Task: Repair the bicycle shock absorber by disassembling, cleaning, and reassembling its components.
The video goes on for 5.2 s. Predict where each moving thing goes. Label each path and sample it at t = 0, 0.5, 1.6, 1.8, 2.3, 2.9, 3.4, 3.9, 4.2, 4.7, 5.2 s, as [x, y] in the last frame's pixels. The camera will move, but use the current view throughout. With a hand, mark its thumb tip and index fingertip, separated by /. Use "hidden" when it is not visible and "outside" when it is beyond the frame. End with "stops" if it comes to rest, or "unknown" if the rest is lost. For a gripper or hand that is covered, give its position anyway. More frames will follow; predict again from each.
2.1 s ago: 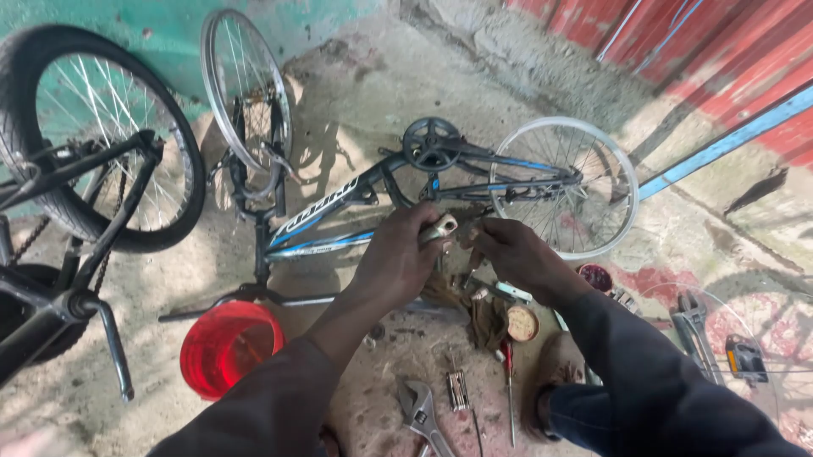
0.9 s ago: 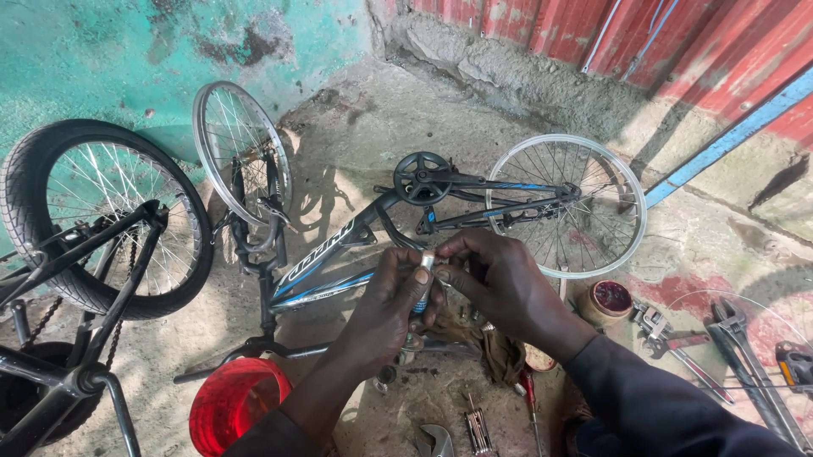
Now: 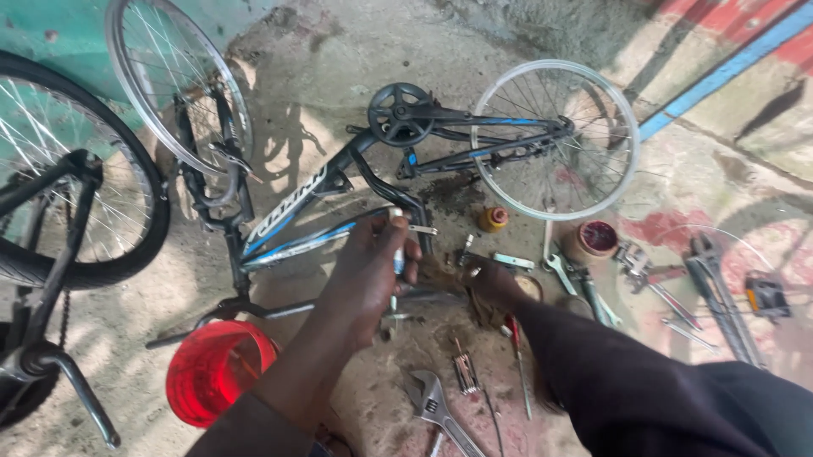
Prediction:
silver shock absorber shaft: [398, 258] [385, 222] [370, 203] [368, 204] [394, 202] [413, 211] [397, 210] [403, 221] [394, 201] [395, 212] [356, 194]
brown cleaning rag: [473, 294] [442, 271] [425, 267] [424, 279] [439, 258] [435, 219] [427, 240] [423, 211] [427, 238] [417, 244] [417, 242]
left hand: [397, 217]/[405, 226] [421, 228]/[412, 223] [420, 203]/[398, 209] [422, 211]/[394, 208] [398, 221]/[391, 199] [425, 226]/[411, 210] [417, 216]/[409, 196] [406, 231]/[412, 205] [404, 213]/[403, 201] [398, 217]/[400, 189] [382, 196]/[385, 183]
right hand: [462, 274]/[465, 267] [444, 253]/[451, 254] [443, 203]/[446, 233] [445, 254]/[431, 253] [432, 189]/[433, 208] [417, 194]/[417, 199] [438, 173]/[429, 187] [421, 186]/[417, 203] [451, 163]/[427, 188] [404, 211]/[421, 226] [424, 181]/[397, 213]

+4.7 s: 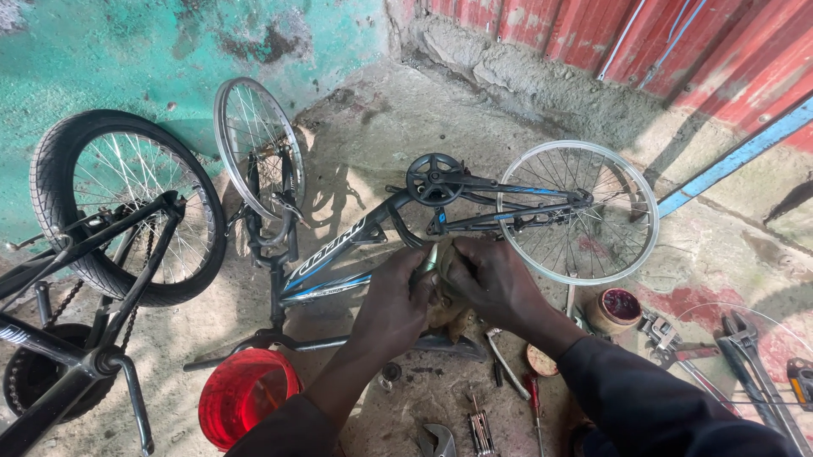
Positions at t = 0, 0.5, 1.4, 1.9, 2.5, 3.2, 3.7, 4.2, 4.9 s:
silver shock absorber shaft: [429, 261] [398, 244] [399, 300] [373, 311] [410, 272] [367, 250] [362, 227] [359, 220] [320, 220]
brown cleaning rag: [447, 289] [448, 287] [454, 341] stops
black coil spring: [390, 373] [390, 373] [390, 373] [390, 373] [390, 373] [390, 373] [390, 373] [399, 381] [412, 392]
silver notched ring nut: hidden hidden [461, 267] [443, 275] hidden hidden hidden hidden [385, 401]
left hand: [431, 266]/[435, 243] [419, 247]/[423, 236] [419, 293]/[420, 274] [376, 283]/[376, 277] [421, 279]/[422, 283] [388, 256]/[393, 257] [377, 246]/[377, 234] [370, 243]/[373, 225] [340, 223]/[346, 208]
right hand: [438, 262]/[451, 276] [456, 237]/[431, 262] [466, 283]/[459, 271] [442, 273]/[433, 270] [451, 279]/[445, 278] [486, 258]/[475, 257] [437, 374]/[440, 385] [411, 371]/[414, 390] [441, 372]/[454, 373]

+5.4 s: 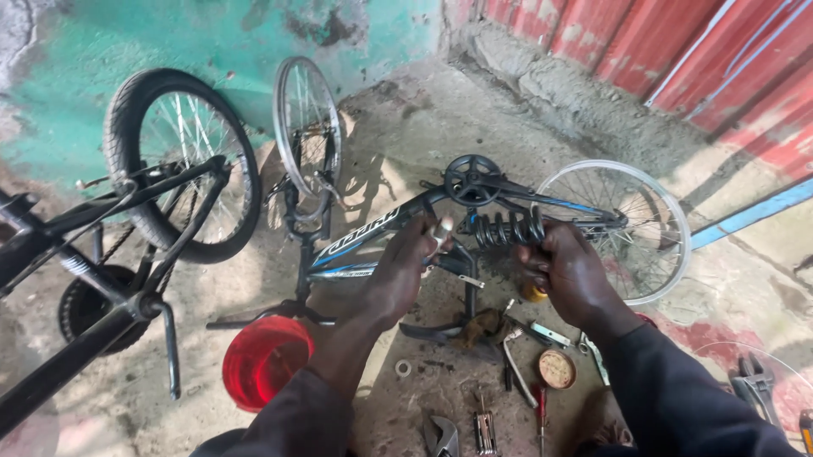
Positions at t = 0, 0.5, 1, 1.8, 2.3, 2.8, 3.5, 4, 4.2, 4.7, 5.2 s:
silver shock absorber shaft: [440, 235] [455, 255] [471, 276] [465, 261] [494, 257] [495, 225] [490, 225] [478, 221] [475, 228] [481, 233] [465, 220]
black coil spring: [508, 228] [494, 248] [467, 225] [448, 218] [479, 224] [517, 231] [516, 231] [503, 230] [495, 228] [481, 223] [490, 225]
left hand: [435, 228]/[445, 239] [452, 225]/[483, 228] [431, 203]/[471, 205] [402, 200]/[454, 198] [440, 202]/[476, 192] [479, 215]/[492, 190] [478, 220]/[468, 175] [463, 216]/[479, 203] [457, 205]/[492, 211] [437, 193]/[473, 209] [451, 204]/[472, 203]
right hand: [542, 246]/[522, 261] [509, 235]/[495, 271] [453, 322]/[448, 290] [461, 283]/[456, 276] [497, 282]/[491, 282] [520, 264]/[524, 246] [499, 265]/[521, 223] [471, 264]/[525, 206] [463, 257]/[519, 202] [480, 251]/[506, 224] [472, 259]/[510, 229]

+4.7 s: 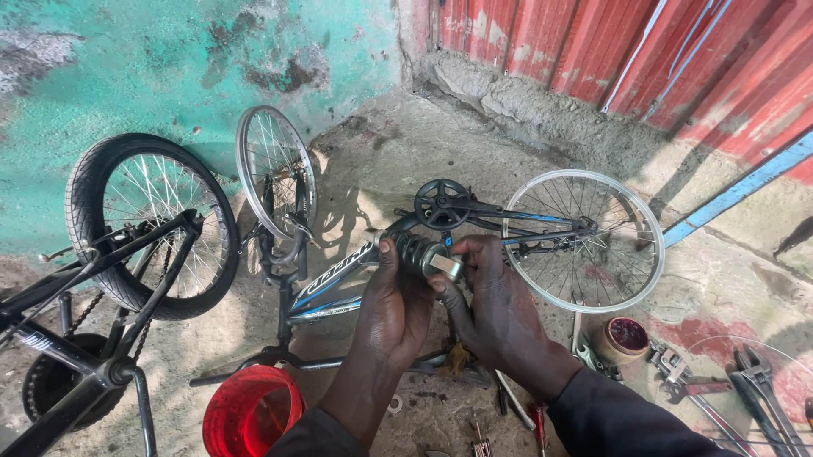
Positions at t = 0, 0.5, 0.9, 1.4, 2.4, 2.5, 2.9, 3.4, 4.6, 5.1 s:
silver shock absorber shaft: [432, 260] [418, 249] [428, 253] [432, 244] [401, 276] [413, 280] [411, 285] [423, 300] [399, 219] [383, 220]
black coil spring: [417, 254] [430, 254] [453, 258] [445, 262] [401, 279] [411, 287] [409, 286] [424, 296] [377, 252] [359, 251]
silver notched ring nut: [394, 404] [394, 404] [394, 404] [394, 404] [394, 404] [394, 404] [394, 404] [394, 404] [394, 404] [402, 373]
left hand: [384, 228]/[421, 239] [400, 237]/[424, 232] [443, 258]/[439, 235] [411, 257]/[430, 218] [374, 253]/[415, 256] [391, 249]/[433, 262] [404, 250]/[428, 276] [427, 257]/[450, 284] [391, 234]/[396, 231] [373, 238]/[381, 231]
right hand: [434, 278]/[456, 249] [431, 286]/[463, 253] [453, 278]/[455, 267] [461, 275]/[436, 268] [415, 291]/[427, 298] [437, 251]/[434, 257] [436, 261]/[423, 272] [449, 242]/[443, 268] [437, 397]/[446, 405] [408, 397]/[415, 391]

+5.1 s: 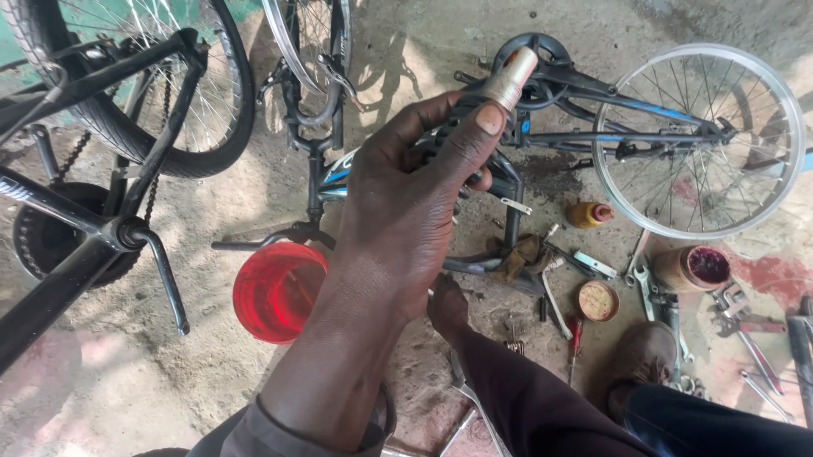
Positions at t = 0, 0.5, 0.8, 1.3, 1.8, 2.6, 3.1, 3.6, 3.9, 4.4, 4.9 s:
silver shock absorber shaft: [508, 81] [470, 76] [480, 99] [511, 172] [524, 170] [537, 223] [525, 241] [521, 244] [524, 265] [521, 253] [521, 252]
black coil spring: [451, 133] [411, 130] [424, 145] [457, 204] [466, 206] [479, 253] [476, 261] [480, 263] [494, 277] [484, 266] [483, 265]
silver notched ring nut: [450, 295] [465, 265] [578, 250] [619, 225] [663, 243] [631, 220] [604, 257] [582, 249] [571, 273] [585, 261] [593, 266]
left hand: [492, 115]/[489, 102] [464, 98]/[446, 90] [475, 113]/[460, 109] [509, 186]/[487, 171] [524, 186]/[501, 168] [523, 211]/[531, 196] [529, 224]/[527, 219] [531, 237]/[522, 227] [543, 258]/[531, 242] [534, 238]/[526, 227] [529, 236]/[522, 225]
right hand: [426, 289]/[433, 285] [470, 268]/[483, 269] [562, 224]/[573, 225] [607, 197]/[593, 178] [611, 225]/[580, 189] [593, 219]/[565, 162] [555, 267]/[547, 189] [552, 265]/[543, 200] [562, 241]/[537, 242] [560, 273]/[540, 214] [552, 279]/[538, 214]

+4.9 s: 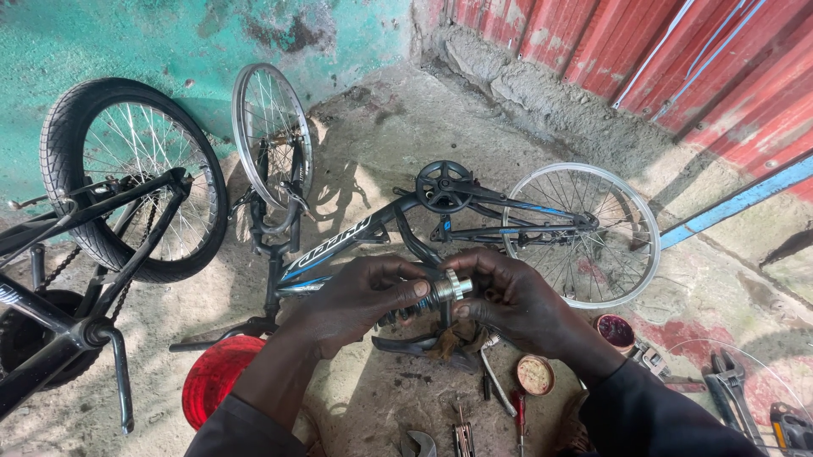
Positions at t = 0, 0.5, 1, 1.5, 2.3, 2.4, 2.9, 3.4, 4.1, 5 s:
silver shock absorber shaft: [432, 294] [435, 299] [444, 305] [450, 311] [434, 292] [433, 299] [413, 290] [412, 265] [430, 254] [437, 257]
black coil spring: [408, 306] [415, 309] [419, 316] [428, 318] [414, 300] [413, 304] [411, 288] [417, 266] [415, 255] [418, 258]
silver notched ring nut: [455, 286] [458, 295] [466, 299] [473, 309] [457, 282] [459, 289] [463, 278] [461, 261] [467, 253] [464, 256]
left hand: [431, 280]/[435, 279] [438, 287]/[441, 284] [443, 290]/[447, 288] [451, 302]/[455, 300] [432, 275]/[435, 278] [432, 280]/[436, 280] [376, 212]/[431, 279] [324, 193]/[417, 250] [375, 211]/[386, 250] [401, 239]/[396, 254]
right hand: [451, 309]/[439, 268] [460, 284]/[450, 303] [488, 256]/[458, 292] [476, 276]/[453, 296] [459, 309]/[445, 269] [456, 270]/[434, 272] [460, 254]/[445, 291] [456, 266]/[436, 254] [453, 264]/[447, 253] [464, 268]/[454, 252]

